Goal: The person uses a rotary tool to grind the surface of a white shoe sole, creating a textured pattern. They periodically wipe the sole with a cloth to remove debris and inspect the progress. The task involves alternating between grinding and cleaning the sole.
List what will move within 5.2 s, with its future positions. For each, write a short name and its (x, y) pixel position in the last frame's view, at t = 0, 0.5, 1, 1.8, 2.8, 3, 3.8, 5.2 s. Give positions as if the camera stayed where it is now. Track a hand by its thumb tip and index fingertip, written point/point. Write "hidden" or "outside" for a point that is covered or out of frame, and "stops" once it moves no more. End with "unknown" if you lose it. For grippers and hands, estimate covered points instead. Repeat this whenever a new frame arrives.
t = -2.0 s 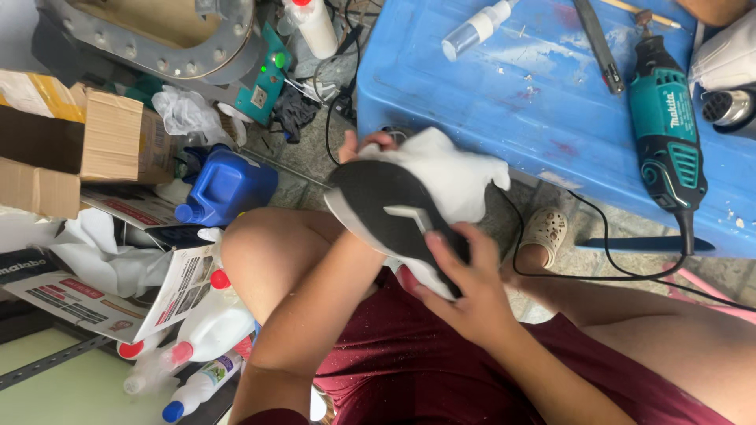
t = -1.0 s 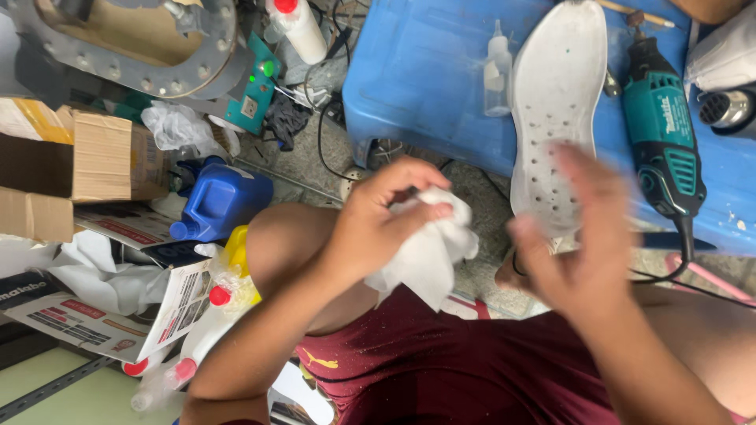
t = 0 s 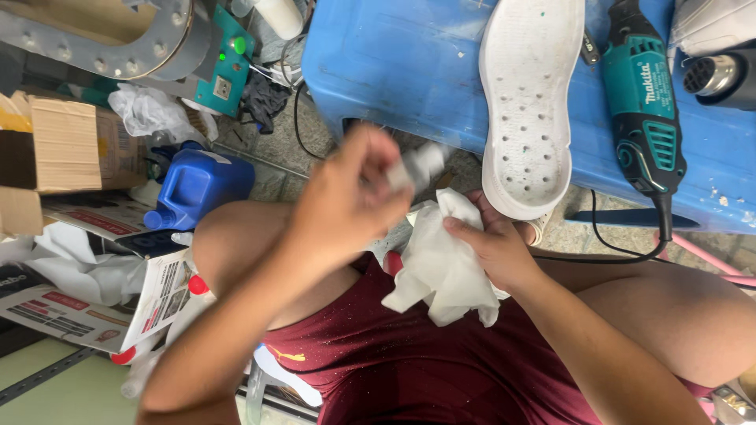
white shoe sole with black tread: (529, 94) (529, 94) (529, 94) (529, 94) (529, 94) (529, 94) (529, 94) (448, 188)
white wiping cloth: (444, 262) (453, 258) (450, 263) (450, 265) (452, 264) (443, 262) (510, 303) (521, 103)
small clear squeeze bottle: (413, 169) (390, 239) (399, 238) (400, 240) (396, 224) (386, 158) outside outside
left hand: (407, 196)/(390, 160) (403, 253)/(391, 223) (405, 254)/(394, 222) (404, 250)/(391, 219) (399, 238)/(375, 217) (365, 181)/(358, 142) outside (379, 189)/(450, 208)
right hand: (449, 221)/(451, 206) (451, 228)/(455, 189) (446, 236)/(445, 204) (446, 237)/(444, 208) (452, 239)/(445, 216) (454, 248)/(446, 222) (534, 282)/(525, 255) (533, 93)/(516, 70)

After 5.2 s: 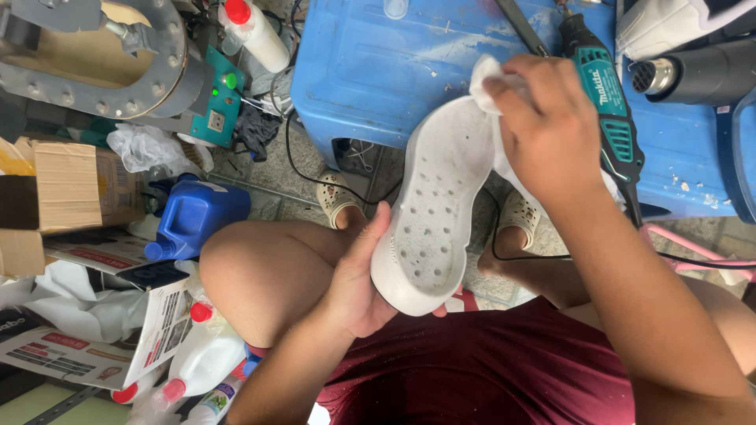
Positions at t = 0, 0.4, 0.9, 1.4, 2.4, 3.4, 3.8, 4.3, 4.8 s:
white shoe sole with black tread: (439, 201) (435, 209) (450, 212) (451, 212) (450, 209) (448, 189) (452, 182) (448, 161) (433, 153)
white wiping cloth: (502, 118) (502, 142) (523, 173) (503, 209) (496, 244) (469, 302) (463, 285) (475, 274) (486, 307)
left hand: (375, 205)/(444, 219) (379, 217)/(449, 230) (395, 227)/(456, 234) (395, 231)/(456, 239) (395, 237)/(439, 236) (396, 235)/(434, 226) (407, 239)/(428, 207) (410, 242)/(422, 193) (412, 244)/(411, 189)
right hand: (512, 108)/(494, 89) (492, 131)/(478, 108) (532, 149)/(521, 126) (507, 178)/(496, 161) (487, 212)/(481, 195) (448, 269)/(449, 253) (452, 265)/(451, 252) (470, 248)/(456, 221) (455, 271)/(439, 252)

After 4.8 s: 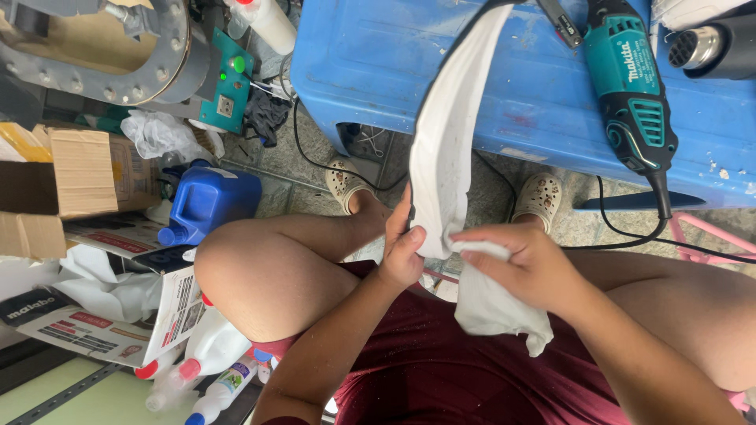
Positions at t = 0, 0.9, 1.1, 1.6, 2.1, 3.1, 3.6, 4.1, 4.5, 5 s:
white shoe sole with black tread: (446, 132) (446, 165) (405, 191) (379, 240) (415, 247) (375, 194) (368, 201) (374, 261) (337, 266) (298, 245)
white wiping cloth: (499, 297) (467, 251) (455, 290) (500, 246) (503, 232) (452, 310) (455, 317) (470, 244) (444, 207) (412, 162)
left hand: (422, 230)/(422, 172) (413, 249)/(428, 189) (414, 248)/(429, 186) (356, 207)/(388, 208) (414, 212)/(444, 222) (343, 207)/(376, 155) (334, 210)/(372, 153) (362, 193)/(448, 174) (305, 180)/(348, 124) (288, 152)/(337, 134)
right hand: (467, 259)/(451, 239) (467, 243)/(458, 218) (452, 251)/(438, 233) (494, 234)/(494, 194) (501, 213)/(495, 181) (428, 293)/(416, 276) (445, 307)/(440, 304) (480, 240)/(476, 203) (391, 169)/(383, 159) (425, 167)/(428, 149)

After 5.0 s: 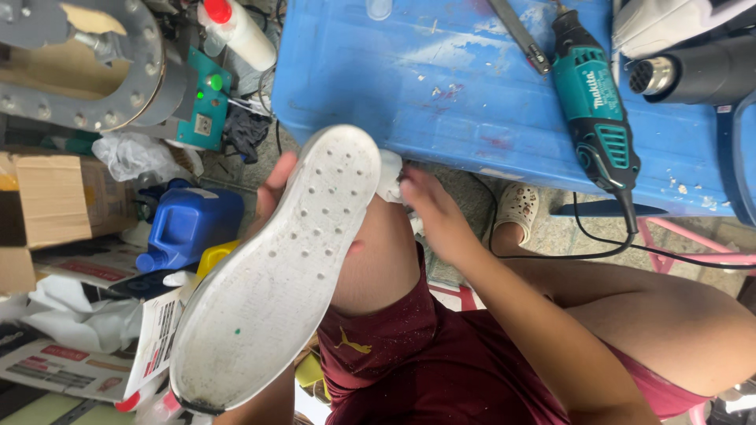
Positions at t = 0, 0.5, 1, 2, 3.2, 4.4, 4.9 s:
white shoe sole with black tread: (281, 269) (291, 213) (306, 162) (463, 214) (378, 107) (375, 113) (375, 118)
white wiping cloth: (391, 179) hidden hidden (415, 186) stops
teal Makita rotary tool: (593, 104) (593, 104) (593, 104) (632, 106) (572, 140) (561, 151) (554, 162)
left hand: (267, 178)/(314, 158) (274, 163)/(354, 130) (422, 220)/(398, 137) (500, 309)/(529, 195) (439, 157)/(423, 71) (432, 162)/(413, 72) (432, 162)/(416, 74)
right hand: (403, 183)/(406, 165) (404, 212)/(451, 93) (553, 131)/(650, 57) (595, 103)/(627, 89) (550, 172)/(561, 95) (537, 182)/(548, 110) (531, 191)/(541, 121)

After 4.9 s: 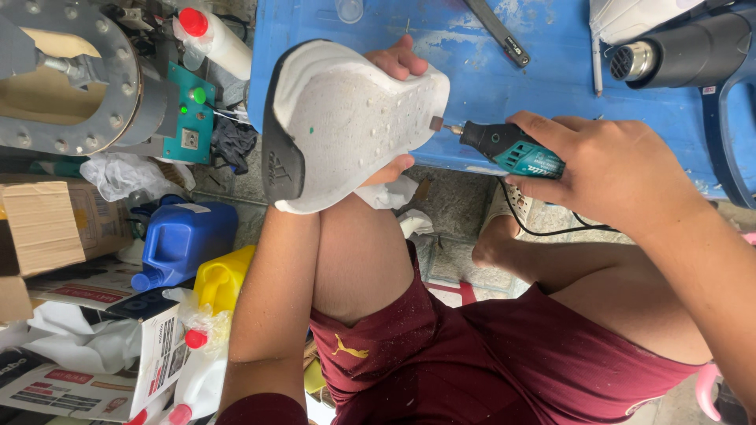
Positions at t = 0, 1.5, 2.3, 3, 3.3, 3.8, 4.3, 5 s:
white shoe sole with black tread: (350, 125) (363, 141) (367, 146) (364, 139) (363, 139) (363, 142) (361, 148) (367, 153)
teal Makita rotary tool: (537, 156) (550, 137) (540, 150) (548, 137) (546, 142) (548, 139) (536, 163) (534, 167)
left hand: (412, 165)/(386, 79) (421, 165)/(406, 92) (421, 168)/(411, 93) (421, 167)/(409, 89) (420, 166)/(408, 90) (421, 166)/(407, 91) (422, 170)/(403, 95) (423, 171)/(410, 97)
right hand: (516, 185)/(522, 115) (527, 175)/(539, 100) (519, 176)/(531, 107) (533, 170)/(540, 94) (531, 176)/(537, 99) (530, 176)/(535, 100) (516, 189)/(524, 122) (513, 192)/(521, 122)

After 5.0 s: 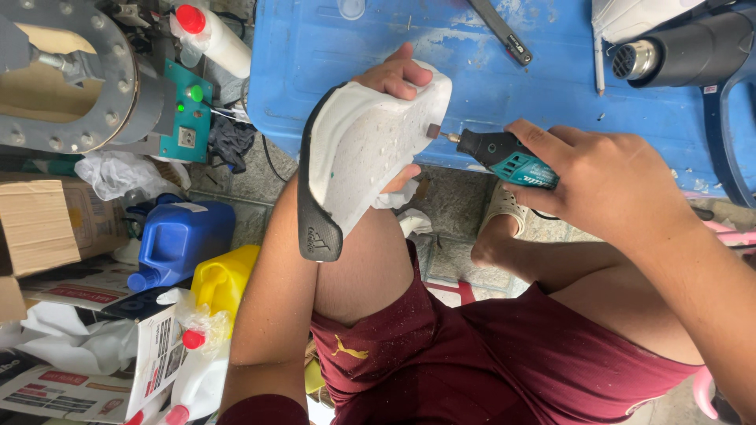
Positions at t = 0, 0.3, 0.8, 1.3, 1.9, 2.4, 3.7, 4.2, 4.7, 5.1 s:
white shoe sole with black tread: (366, 153) (367, 151) (331, 190) (381, 152) (397, 160) (394, 156) (384, 138) stops
teal Makita rotary tool: (534, 168) (534, 167) (589, 165) (567, 161) (551, 138) (526, 171) (492, 215) (486, 234) (502, 197) (496, 208)
left hand: (423, 171)/(410, 97) (424, 169)/(409, 97) (348, 232)/(324, 112) (336, 190)/(376, 116) (358, 201)/(384, 117) (352, 201)/(381, 119) (350, 203)/(369, 103) (348, 200)/(365, 103) (339, 199)/(375, 103) (337, 195)/(371, 112)
right hand: (513, 193)/(521, 122) (515, 197)/(521, 124) (559, 196)/(582, 125) (537, 185)/(560, 118) (531, 167)/(548, 94) (504, 198)/(520, 132) (468, 253)/(472, 177) (467, 261)/(460, 193) (479, 218)/(482, 156) (475, 228)/(476, 166)

